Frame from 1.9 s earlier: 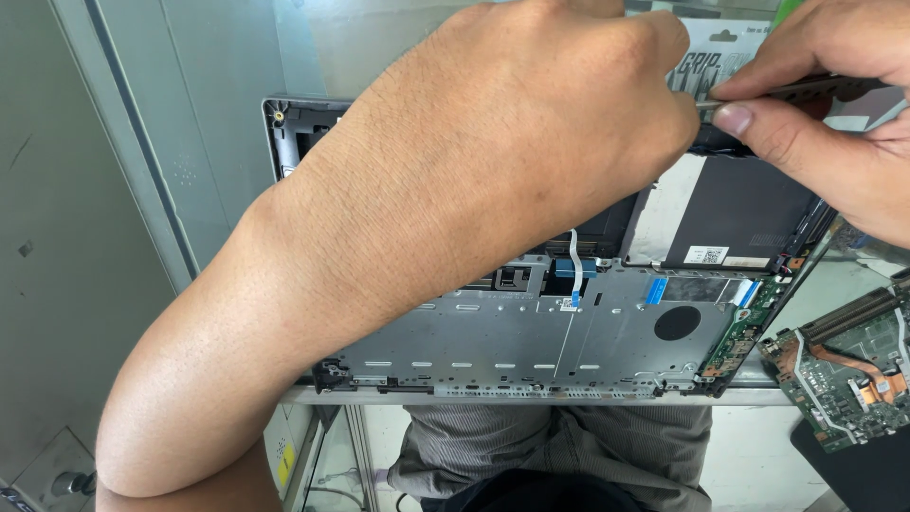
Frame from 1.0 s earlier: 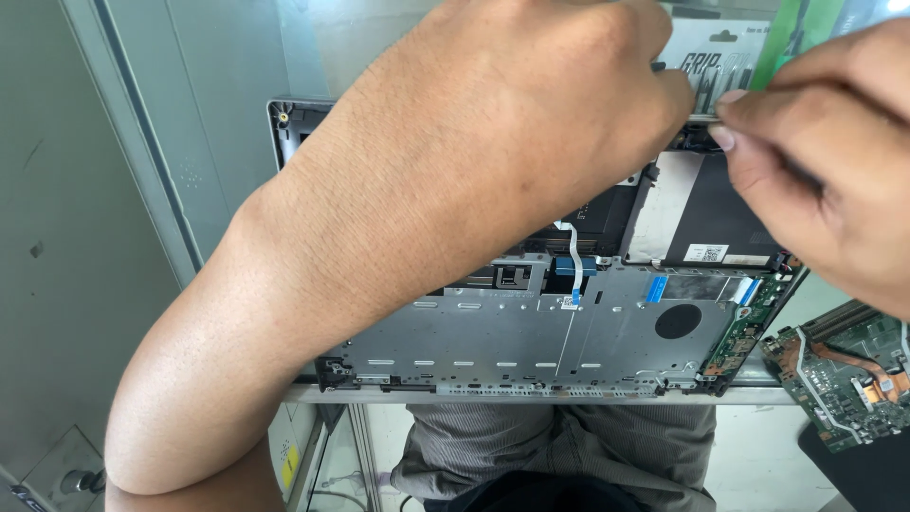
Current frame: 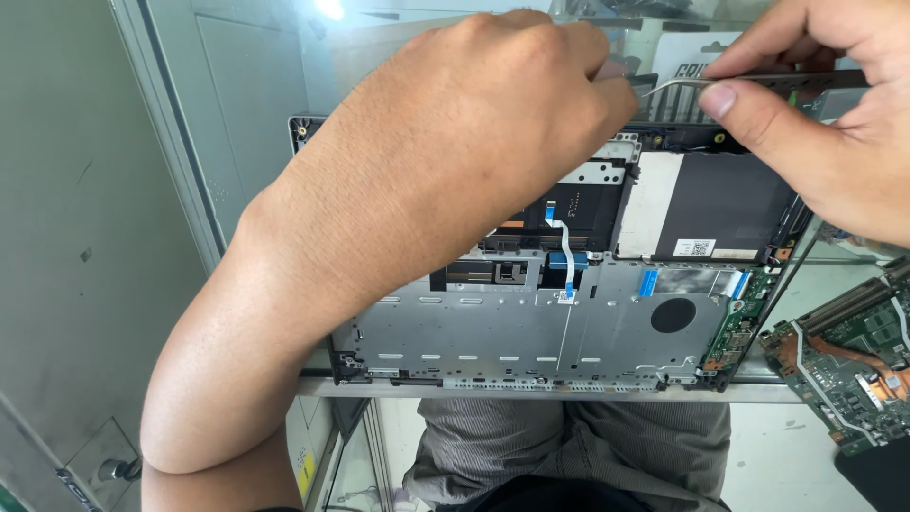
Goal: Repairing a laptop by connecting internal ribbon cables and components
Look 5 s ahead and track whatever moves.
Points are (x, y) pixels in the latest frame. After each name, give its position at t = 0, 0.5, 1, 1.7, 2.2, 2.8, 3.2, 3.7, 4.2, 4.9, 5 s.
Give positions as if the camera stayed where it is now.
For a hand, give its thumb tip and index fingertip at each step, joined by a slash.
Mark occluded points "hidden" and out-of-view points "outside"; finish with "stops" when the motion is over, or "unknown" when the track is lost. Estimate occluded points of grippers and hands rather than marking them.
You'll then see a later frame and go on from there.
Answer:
curved metal tweezers: (761, 81) (685, 66) (643, 83) (620, 115) (585, 94) (572, 79) (578, 73) stops
thin white wire: hidden hidden hidden hidden hidden (473, 126) (443, 135) (485, 122) (488, 121) stops
left hand: (495, 109)/(553, 133) (433, 113)/(519, 119) (459, 132)/(495, 149) (422, 132)/(436, 159) (424, 132)/(422, 153) (417, 143)/(410, 134) (355, 124)/(386, 117) (436, 128)/(419, 127) (401, 115)/(425, 160) (375, 112)/(418, 143) (384, 113)/(421, 143)
right hand: (712, 85)/(721, 68) (622, 85)/(658, 63) (580, 108)/(619, 82) (598, 101)/(614, 101) (537, 107)/(561, 98) (522, 108)/(549, 94) (518, 105)/(546, 96) (515, 108)/(554, 90) stops

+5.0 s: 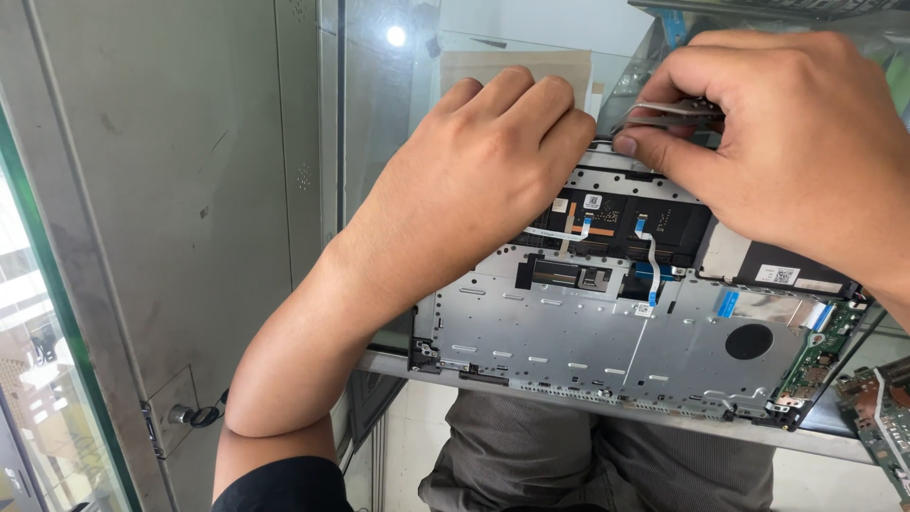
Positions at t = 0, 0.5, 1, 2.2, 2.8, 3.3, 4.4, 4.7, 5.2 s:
curved metal tweezers: (682, 114) (683, 107) (683, 113) (683, 109) (679, 108) (699, 101) (683, 101) (686, 99) (678, 97)
thin white wire: (600, 142) (599, 142) hidden hidden hidden (595, 150) (585, 143) (587, 143) (550, 152)
left hand: (513, 124)/(542, 151) (521, 123)/(547, 142) (530, 120)/(551, 157) (509, 118)/(539, 152) (551, 132)/(548, 134) (553, 142)/(543, 126) (541, 137)/(537, 137) (539, 130)/(536, 144) (485, 155)/(519, 139)
right hand: (619, 138)/(653, 122) (616, 137)/(650, 116) (625, 134)/(652, 120) (626, 136)/(678, 136) (627, 135)/(672, 136) (626, 137)/(661, 124) (614, 142)/(663, 144) stops

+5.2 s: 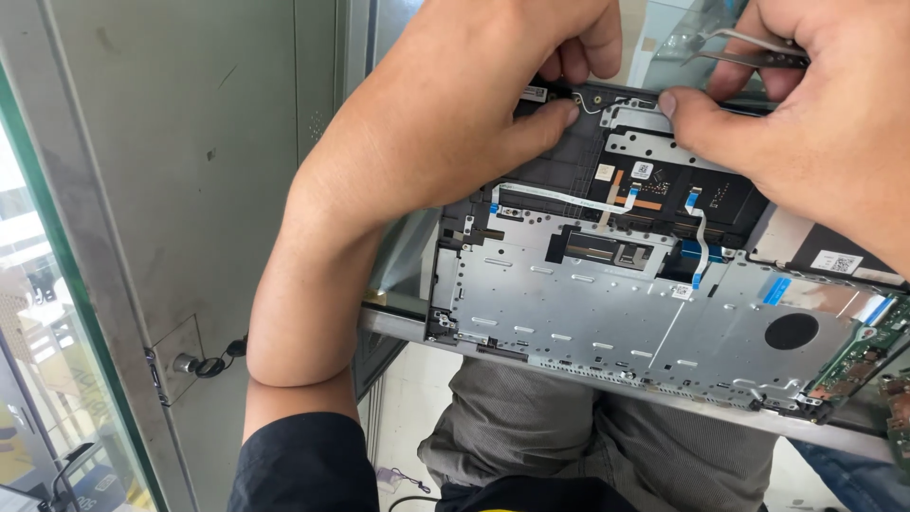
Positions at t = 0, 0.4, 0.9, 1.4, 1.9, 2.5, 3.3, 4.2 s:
curved metal tweezers: (761, 51) (763, 52) (762, 45) (773, 41) (704, 40) (693, 54) (679, 62) (662, 56)
thin white wire: (607, 107) (625, 99) (624, 97) (630, 93) (616, 97) (599, 103) hidden hidden
left hand: (540, 103)/(587, 83) (566, 98)/(577, 100) (566, 92)/(589, 84) (567, 88)/(600, 78) (567, 95)/(605, 65) (562, 102)/(585, 79) (564, 55)/(581, 88) (560, 69)/(570, 114)
right hand: (671, 101)/(738, 101) (670, 104)/(739, 101) (676, 98)/(731, 96) (684, 88)/(734, 94) (645, 95)/(684, 78) (644, 90)/(687, 76) (638, 77)/(688, 72) (621, 74)/(673, 64)

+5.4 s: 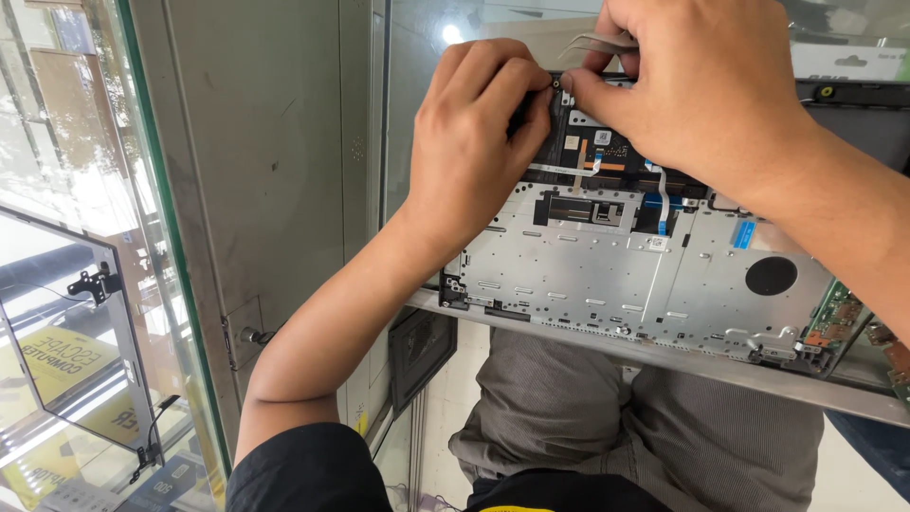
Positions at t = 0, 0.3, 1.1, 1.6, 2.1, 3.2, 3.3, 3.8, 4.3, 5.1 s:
curved metal tweezers: (609, 46) (612, 43) (612, 45) (612, 45) (608, 44) (609, 43) (613, 42) (607, 36) (615, 48) (632, 118)
thin white wire: hidden hidden (565, 85) (564, 88) (562, 90) hidden hidden hidden (560, 91) (536, 91)
left hand: (535, 87)/(536, 89) (532, 82)/(540, 79) (529, 84)/(539, 87) (541, 72)/(541, 79) (536, 84)/(537, 83) (516, 63)/(531, 92) (524, 58)/(534, 94) (554, 67)/(530, 85) (521, 94)/(545, 90) (510, 89)/(534, 81)
right hand: (582, 76)/(621, 64) (583, 73)/(620, 65) (588, 66)/(622, 55) (588, 62)/(626, 53) (591, 64)/(626, 45) (586, 60)/(617, 43) (583, 64)/(620, 48) (578, 68)/(619, 53) (589, 72)/(627, 55) (613, 131)/(629, 84)

